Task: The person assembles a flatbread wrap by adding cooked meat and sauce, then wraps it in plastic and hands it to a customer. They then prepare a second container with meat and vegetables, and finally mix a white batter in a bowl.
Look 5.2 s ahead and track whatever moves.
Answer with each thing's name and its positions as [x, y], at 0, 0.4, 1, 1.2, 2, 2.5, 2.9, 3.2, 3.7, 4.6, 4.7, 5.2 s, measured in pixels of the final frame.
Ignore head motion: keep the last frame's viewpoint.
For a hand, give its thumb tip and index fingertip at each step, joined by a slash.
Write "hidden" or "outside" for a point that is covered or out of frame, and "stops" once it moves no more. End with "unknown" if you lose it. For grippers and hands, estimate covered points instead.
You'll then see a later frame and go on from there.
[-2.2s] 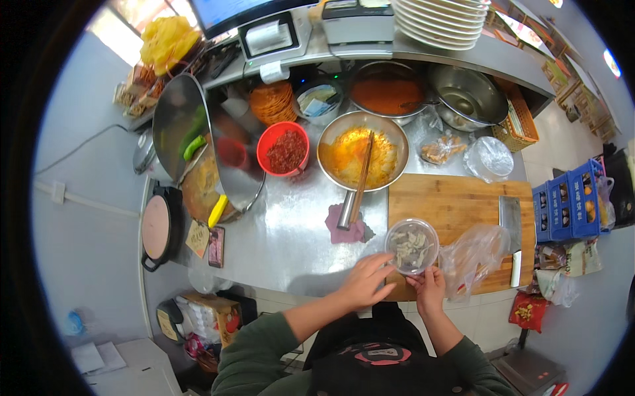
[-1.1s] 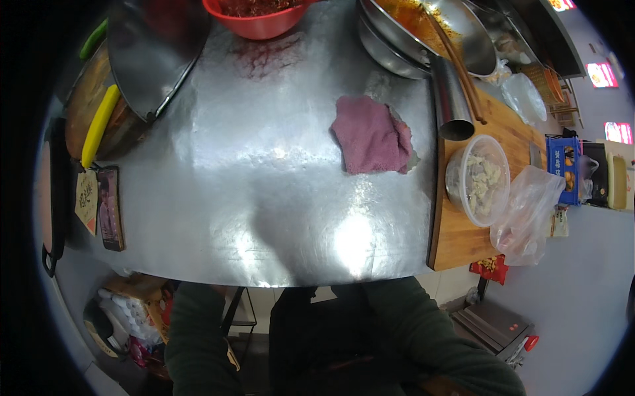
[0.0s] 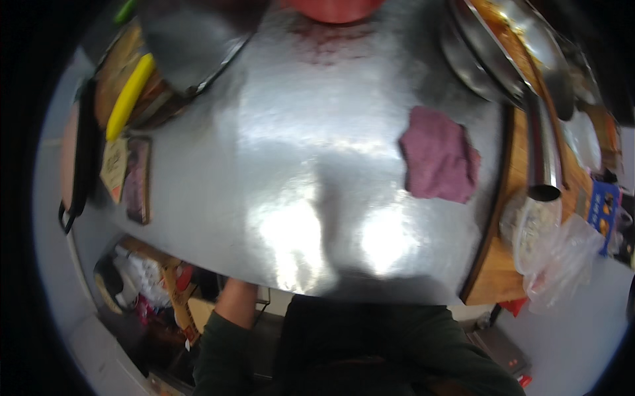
red sauce packet: hidden [311, 288] [485, 340] [538, 232] [561, 222] stops
translucent plastic bag: [561, 262] [561, 262] [561, 262] [561, 262] [559, 253] [567, 255] [563, 248] [566, 242] [567, 231] [553, 233] [553, 233] [547, 225]
left hand: [257, 206]/[262, 195] [287, 279]/[290, 267] [484, 311]/[487, 306] [538, 215]/[529, 210] [541, 264]/[554, 232] [551, 275]/[570, 239] [548, 252]/[555, 225] [567, 241]/[567, 210] [549, 229]/[558, 194] [554, 242]/[562, 229] [548, 243]/[558, 227] [542, 240]/[546, 237]

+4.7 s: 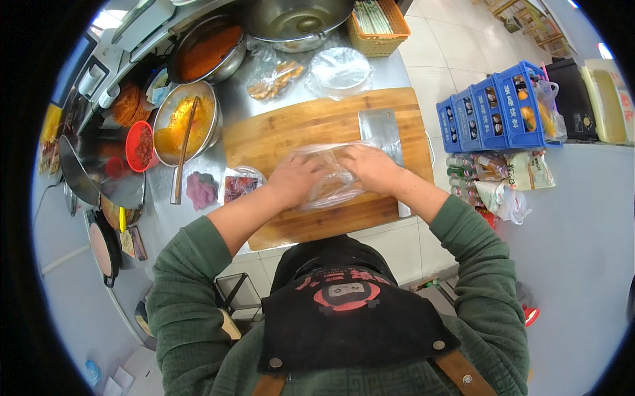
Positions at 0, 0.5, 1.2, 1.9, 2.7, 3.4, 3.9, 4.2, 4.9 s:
translucent plastic bag: [327, 176] [328, 171] [326, 167] [327, 170] [333, 160] [320, 169] [320, 169] [320, 169] hidden
left hand: [310, 189]/[325, 169] [313, 187]/[329, 181] [308, 183]/[311, 175] [297, 193]/[313, 161] [314, 186]/[313, 182] [459, 211]/[457, 205] [459, 142]/[455, 138] [465, 65]/[460, 64] [395, 42]/[393, 44]
right hand: [355, 178]/[344, 162] [352, 171]/[349, 166] [350, 166]/[345, 158] [340, 173]/[330, 150] [344, 193]/[342, 189] [514, 211]/[511, 211] [529, 101]/[526, 99] [548, 114]/[545, 108] [503, 1]/[504, 7]

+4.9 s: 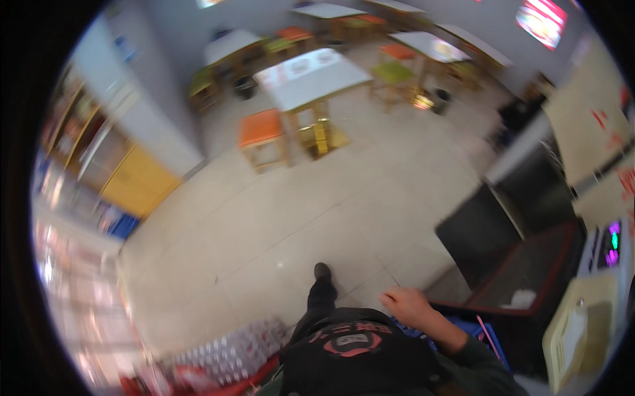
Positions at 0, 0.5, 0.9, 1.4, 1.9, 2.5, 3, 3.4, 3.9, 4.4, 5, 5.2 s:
beige curtain panel with red characters: [590, 119] [590, 119] [590, 119] [593, 108] [579, 128] [571, 153] hidden hidden hidden hidden hidden hidden
left hand: [291, 363]/[292, 363] [308, 198]/[309, 199] [389, 182]/[385, 183] [460, 151]/[457, 152] [565, 204]/[563, 207] [579, 230]/[577, 233] [584, 230]/[582, 231] [583, 225]/[582, 226] [591, 208]/[589, 209] [590, 200]/[588, 200] [578, 167]/[576, 168] [577, 168]/[576, 169]
right hand: [380, 298]/[386, 300] [463, 199]/[466, 195] [571, 164]/[579, 173] [579, 118]/[589, 120] [593, 157]/[595, 147] [592, 254]/[590, 255] [587, 280]/[585, 282] [597, 240]/[596, 243] [595, 234]/[594, 236] [596, 214]/[595, 215] [586, 176]/[585, 177] [584, 175]/[584, 177]

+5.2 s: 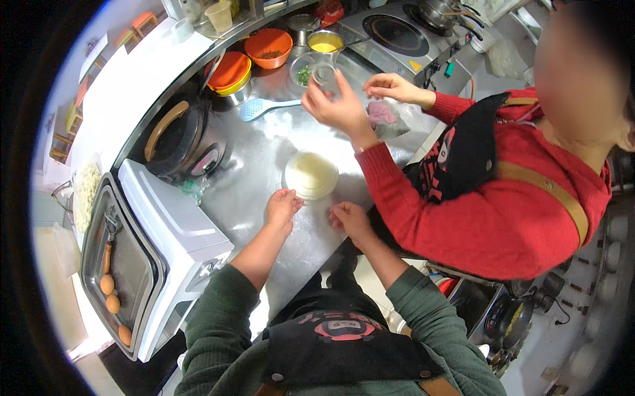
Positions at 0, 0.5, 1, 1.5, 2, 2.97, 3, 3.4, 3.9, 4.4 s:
round plastic tub of white batter: [311, 176] [302, 205] [304, 222] [296, 224] stops
small roll of clear plastic film: [323, 77] [323, 77] [364, 168] [355, 190] [346, 243] [325, 223] [324, 223] [301, 217] [290, 209] [284, 220]
left hand: [294, 189]/[293, 190] [285, 224]/[286, 225] [285, 241]/[285, 239] [335, 199]/[337, 190] [352, 236]/[357, 226] [312, 226]/[316, 214] [309, 224]/[312, 212] [283, 223]/[290, 217] [271, 219]/[275, 217] [274, 240]/[275, 241]
right hand: [334, 207]/[331, 211] [331, 224]/[333, 228] [378, 171]/[381, 157] [363, 191]/[362, 170] [373, 250]/[361, 224] [342, 221]/[327, 197] [339, 218]/[324, 195] [310, 201]/[293, 188] [293, 193]/[277, 182] [277, 212]/[269, 208]

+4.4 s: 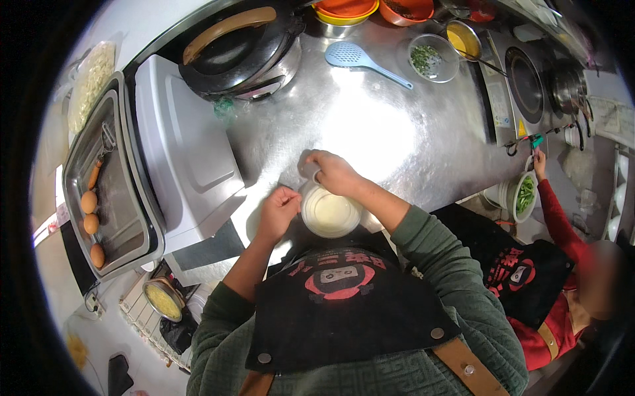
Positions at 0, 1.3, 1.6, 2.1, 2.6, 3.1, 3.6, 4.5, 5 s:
small roll of clear plastic film: [310, 170] [315, 178] [316, 175] [338, 167] [362, 192] [360, 216] [350, 224] [353, 232] [349, 235]
left hand: [299, 198]/[299, 199] [309, 198]/[309, 195] [309, 202]/[309, 200] [306, 203]/[303, 200] [304, 213]/[299, 210] [297, 223]/[291, 221] [294, 235]/[292, 231] [308, 234]/[310, 232] [315, 230]/[320, 219]
right hand: [317, 172]/[310, 163] [321, 176]/[312, 170] [323, 175]/[312, 166] [347, 169]/[333, 151] [367, 200]/[356, 174] [362, 222]/[355, 206] [351, 232]/[347, 216] [353, 231]/[354, 219] [351, 235]/[353, 222]

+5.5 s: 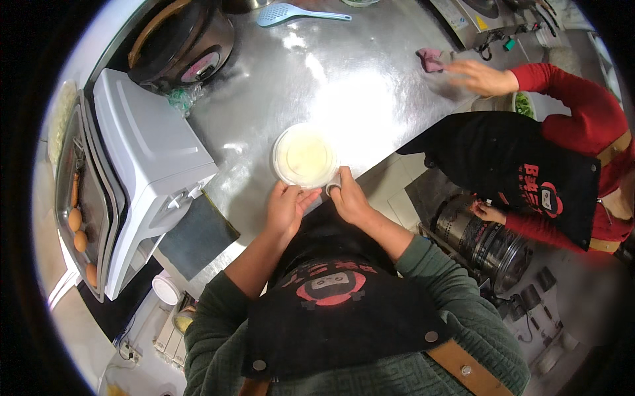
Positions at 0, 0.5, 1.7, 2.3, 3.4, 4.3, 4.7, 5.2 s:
small roll of clear plastic film: [333, 186] [326, 190] [308, 192] [306, 196] hidden hidden hidden hidden
left hand: [299, 183]/[304, 176] [300, 182]/[300, 172] [302, 178]/[305, 174] [302, 179]/[304, 177] [273, 181]/[275, 161] [281, 196]/[273, 167] [279, 182]/[273, 169] [303, 192]/[295, 183]
right hand: [334, 185]/[337, 172] [325, 189]/[329, 177] [312, 184]/[308, 181] [307, 180]/[307, 184] [331, 162]/[330, 162] [318, 178]/[319, 186] [323, 172]/[327, 179] [311, 186]/[313, 194]

